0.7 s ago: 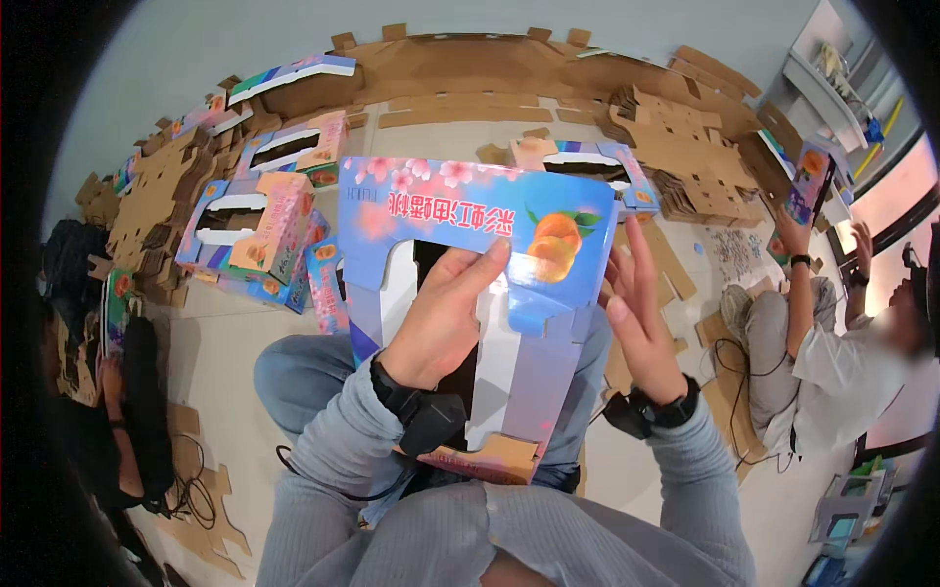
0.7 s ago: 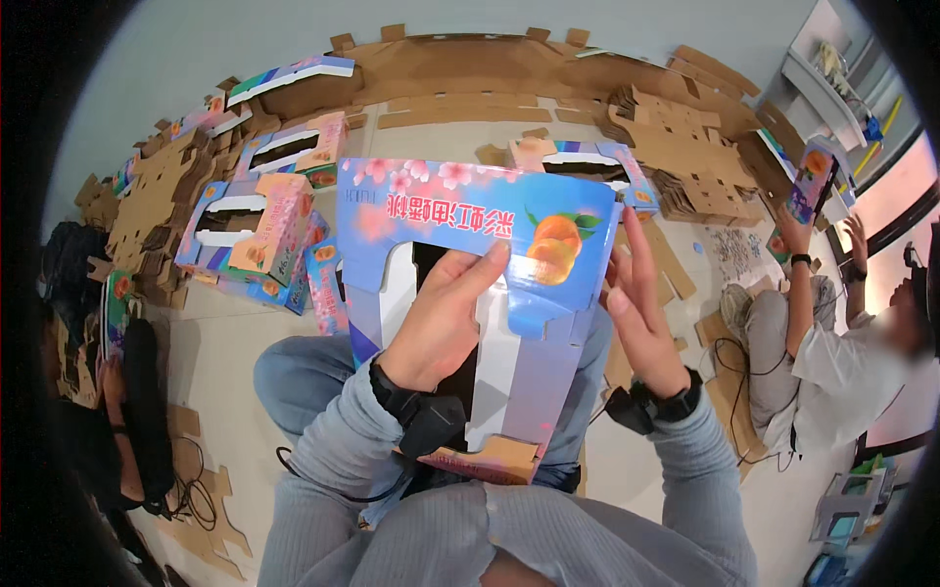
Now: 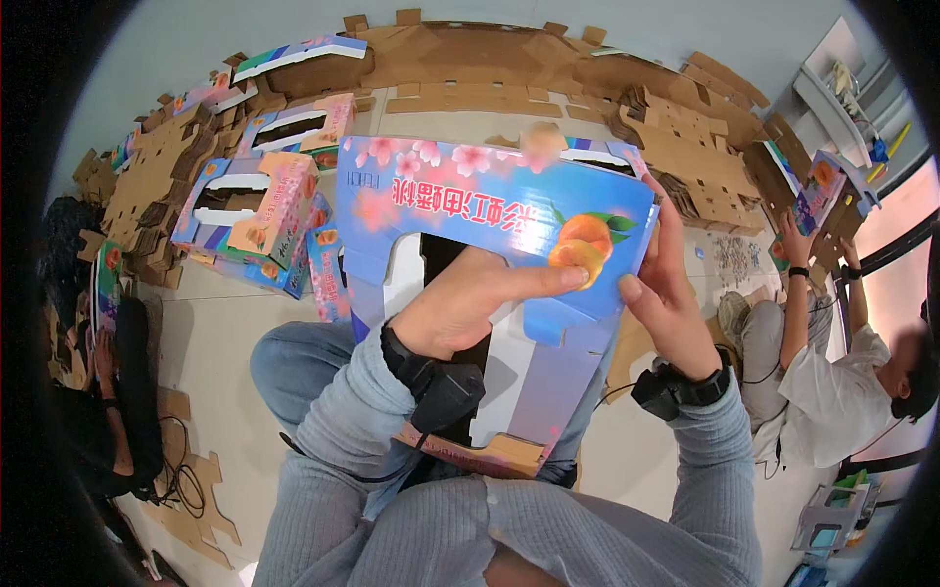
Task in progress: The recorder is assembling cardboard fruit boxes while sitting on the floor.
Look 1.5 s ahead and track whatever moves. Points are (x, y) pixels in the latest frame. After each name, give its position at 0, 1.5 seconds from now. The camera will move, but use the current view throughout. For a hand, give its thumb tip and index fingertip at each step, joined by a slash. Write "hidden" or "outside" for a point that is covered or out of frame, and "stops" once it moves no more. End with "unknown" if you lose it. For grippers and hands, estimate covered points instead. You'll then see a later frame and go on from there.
left hand: (579, 278)/(582, 227) (554, 290)/(556, 262)
right hand: (615, 281)/(650, 181) (590, 289)/(614, 208)

